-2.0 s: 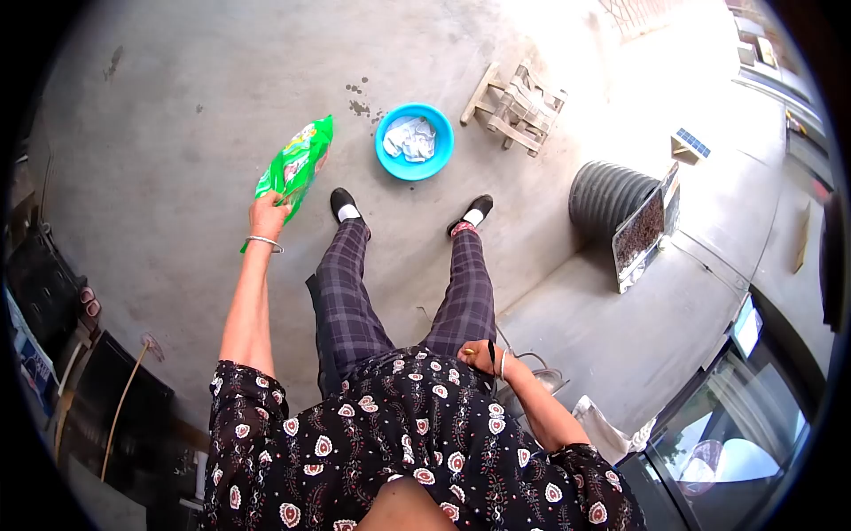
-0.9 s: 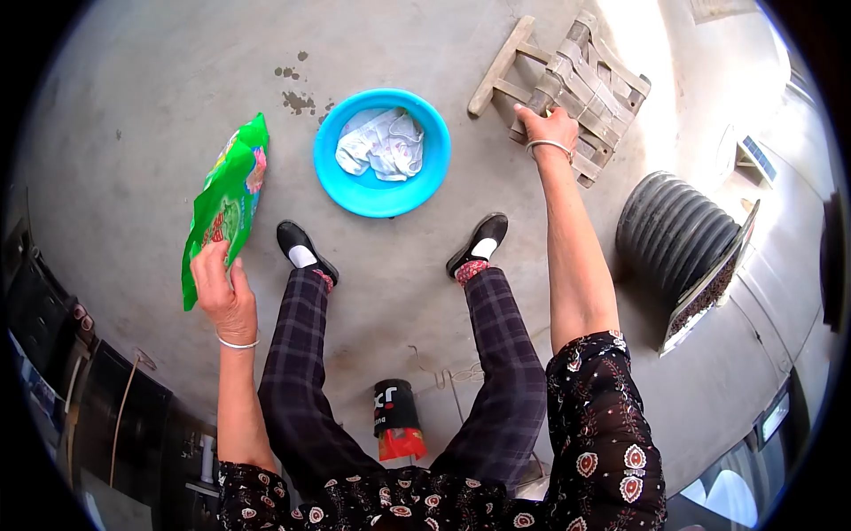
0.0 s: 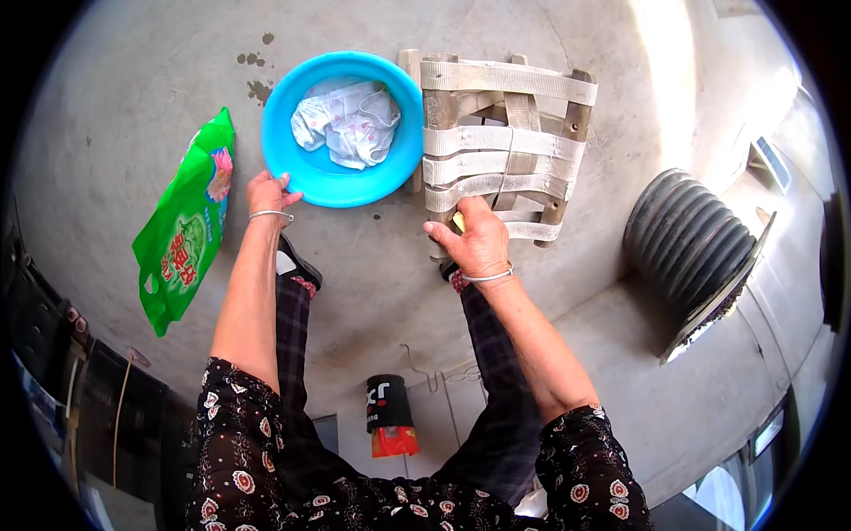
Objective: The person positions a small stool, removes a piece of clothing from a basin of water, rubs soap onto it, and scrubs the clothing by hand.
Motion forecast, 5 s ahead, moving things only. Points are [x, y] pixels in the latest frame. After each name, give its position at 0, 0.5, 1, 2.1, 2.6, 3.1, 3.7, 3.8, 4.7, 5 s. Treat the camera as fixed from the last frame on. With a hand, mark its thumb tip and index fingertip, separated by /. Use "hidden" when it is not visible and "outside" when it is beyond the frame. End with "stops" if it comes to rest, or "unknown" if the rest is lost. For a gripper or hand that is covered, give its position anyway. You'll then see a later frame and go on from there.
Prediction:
green detergent bag: [189, 223] [189, 223] [189, 223] [189, 223] [189, 223] [189, 223] [189, 223] [189, 223] [189, 223] [207, 244]
small wooden folding stool: [503, 146] [444, 230] [397, 280] [390, 335] [382, 332] [380, 323] [357, 384] stops
small yellow soap bar: [459, 222] [386, 284] [463, 272] hidden hidden [412, 290] [442, 225] [453, 216] [443, 217] [443, 217]
left hand: [286, 172]/[287, 174] [328, 201]/[311, 186] [372, 308]/[382, 289] [362, 366]/[368, 352] [357, 367]/[362, 355] [352, 358]/[357, 348] [272, 329]/[270, 323] [182, 348]/[169, 343] [127, 360]/[116, 349] [177, 275]/[177, 270]
right hand: [428, 228]/[460, 213] [362, 291]/[378, 276] [438, 279]/[451, 243] [406, 350]/[409, 340] [435, 348]/[439, 334] [409, 297]/[418, 290] [436, 228]/[447, 218] [446, 226]/[461, 216] [364, 280]/[369, 263] [362, 302]/[366, 285]

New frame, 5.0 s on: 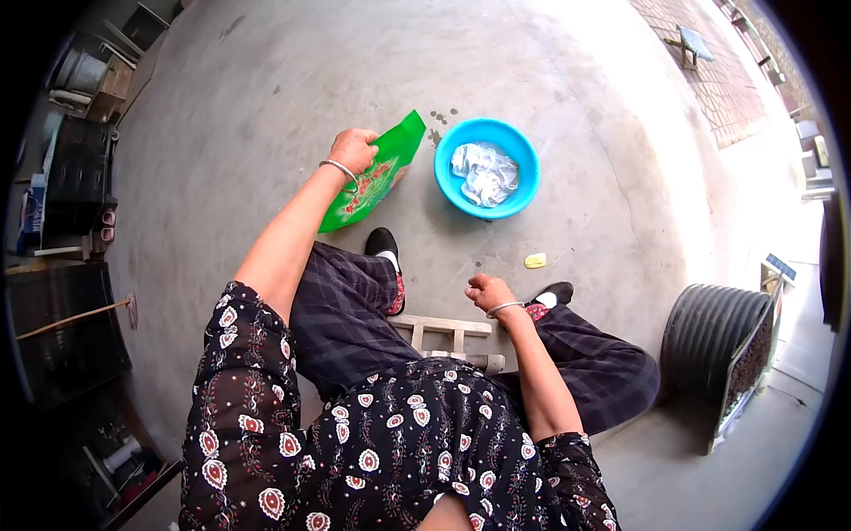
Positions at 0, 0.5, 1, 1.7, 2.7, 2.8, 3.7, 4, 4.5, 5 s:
green detergent bag: [376, 177] [384, 191] [426, 214] [548, 234] [568, 260] [563, 259] [567, 260] [567, 262] [569, 258] [583, 247]
left hand: [374, 149]/[374, 149] [399, 141]/[386, 145] [435, 187]/[419, 182] [444, 163]/[451, 166] [502, 234]/[535, 246] [500, 239]/[530, 254] [505, 237]/[529, 253] [506, 238]/[531, 254] [509, 232]/[531, 249] [514, 231]/[531, 227]
right hand: [465, 290]/[470, 285] [470, 249]/[502, 176] [450, 247]/[469, 202] [562, 281]/[559, 276] [584, 295]/[580, 292] [576, 295]/[573, 292] [578, 303]/[575, 296] [580, 298]/[577, 294] [576, 302]/[579, 292] [584, 295]/[600, 286]

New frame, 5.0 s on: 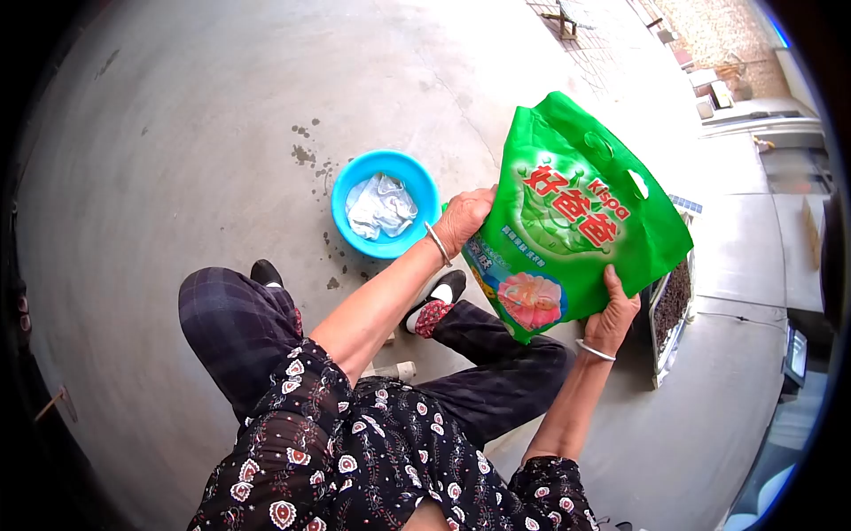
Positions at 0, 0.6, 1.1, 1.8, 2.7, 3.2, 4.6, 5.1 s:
green detergent bag: [572, 216] [557, 260] [539, 295] stops
white stained garment: [380, 206] [380, 206] [380, 206] [380, 206] [366, 202] [375, 209] [362, 199] [375, 217]
left hand: [505, 201]/[513, 197] [467, 247]/[467, 236] [411, 268]/[410, 266] [355, 197]/[351, 206] [357, 193]/[361, 191] [362, 198]/[357, 209] [364, 192]/[369, 196] [363, 196]/[361, 206]
right hand: [609, 266]/[618, 253] [576, 275]/[574, 280] [516, 343]/[510, 340] [457, 253]/[454, 235] [353, 206]/[363, 206] [382, 202]/[388, 189] [360, 195]/[365, 201] [379, 214]/[386, 205]

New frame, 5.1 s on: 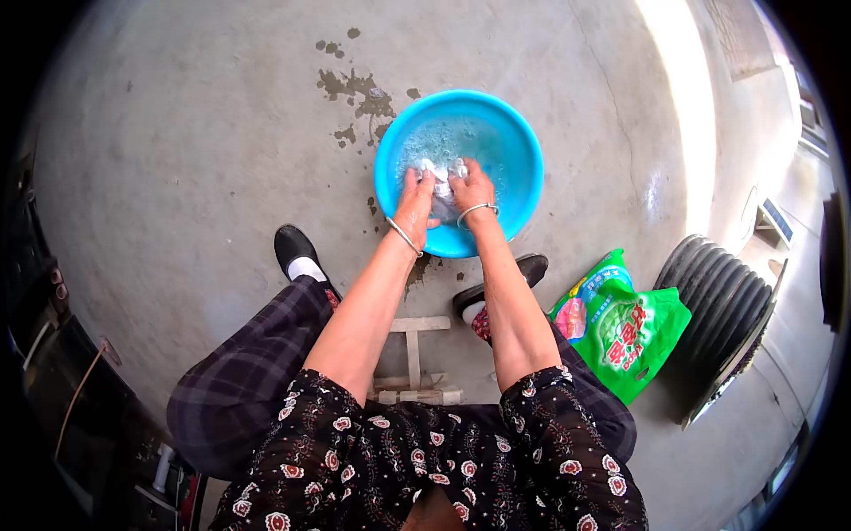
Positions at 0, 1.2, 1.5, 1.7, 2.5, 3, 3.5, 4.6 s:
white stained garment: [441, 182] [454, 231] [468, 278] [477, 282] [472, 247] [493, 255] [457, 182] [451, 192]
left hand: [428, 166]/[422, 170] [438, 217]/[445, 196] [457, 287]/[471, 243] [458, 315]/[477, 250] [425, 267]/[438, 209] [450, 213]/[469, 174] [429, 183]/[405, 154] [447, 169]/[454, 175]
right hand: [448, 179]/[459, 162] [437, 279]/[441, 271] [467, 281]/[484, 253] [488, 276]/[489, 253] [513, 244]/[518, 229] [521, 241]/[512, 226] [484, 175]/[497, 146] [452, 146]/[460, 165]

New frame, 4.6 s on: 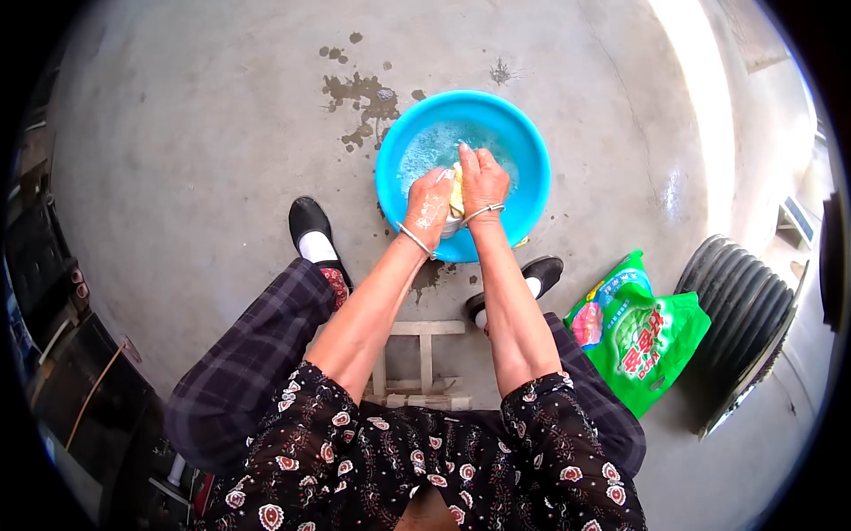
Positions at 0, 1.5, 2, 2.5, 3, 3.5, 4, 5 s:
white stained garment: [455, 194] [445, 168] [444, 174] [445, 166] [456, 192] [453, 162] [467, 196] [448, 194]
left hand: [451, 170]/[459, 176] [438, 151]/[450, 162] [426, 149]/[434, 154] [440, 146]/[449, 159] [446, 165]/[460, 173] [445, 154]/[454, 160] [447, 177]/[461, 176] [430, 172]/[440, 165]
right hand: [455, 147]/[465, 166] [434, 173]/[438, 186] [441, 169]/[447, 160] [430, 173]/[440, 191] [468, 149]/[478, 159] [447, 160]/[456, 172] [499, 146]/[485, 168] [488, 180]/[483, 169]

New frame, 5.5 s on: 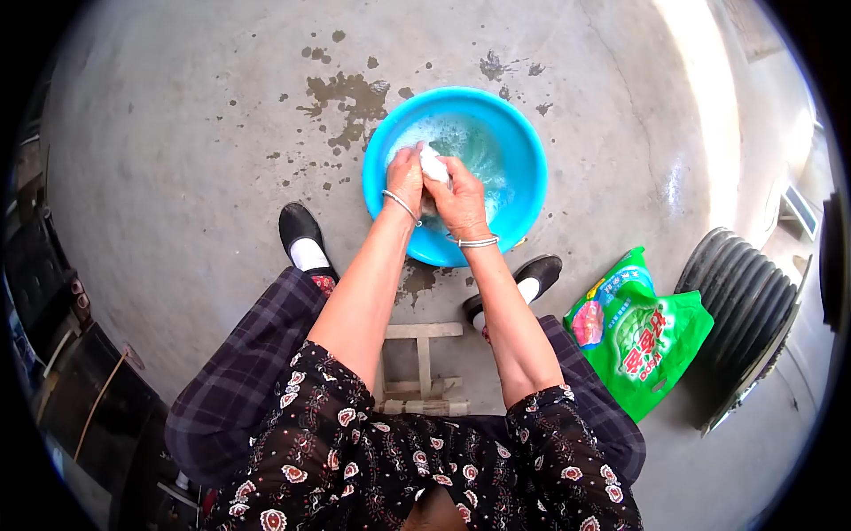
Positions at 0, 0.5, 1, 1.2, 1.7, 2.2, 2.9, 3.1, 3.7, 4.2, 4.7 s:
white stained garment: [432, 167] [449, 169] [454, 210] [455, 210] [453, 251] [456, 300] [445, 291] [423, 276] [414, 259] [413, 259] [402, 259]
left hand: [422, 142]/[428, 150] [430, 152]/[447, 165] [447, 173]/[461, 178] [441, 202]/[443, 191] [441, 249]/[442, 232] [435, 310]/[429, 271] [424, 311]/[424, 277] [412, 258]/[434, 240] [380, 235]/[426, 214] [378, 239]/[418, 213] [385, 242]/[429, 218]
right hand: [427, 178]/[433, 161] [441, 158]/[445, 172] [464, 151]/[462, 164] [494, 165]/[505, 159] [464, 273]/[480, 261] [487, 291]/[485, 280] [441, 305]/[458, 298] [407, 322]/[416, 323] [520, 241]/[519, 228] [516, 243]/[518, 236] [413, 271]/[416, 262]

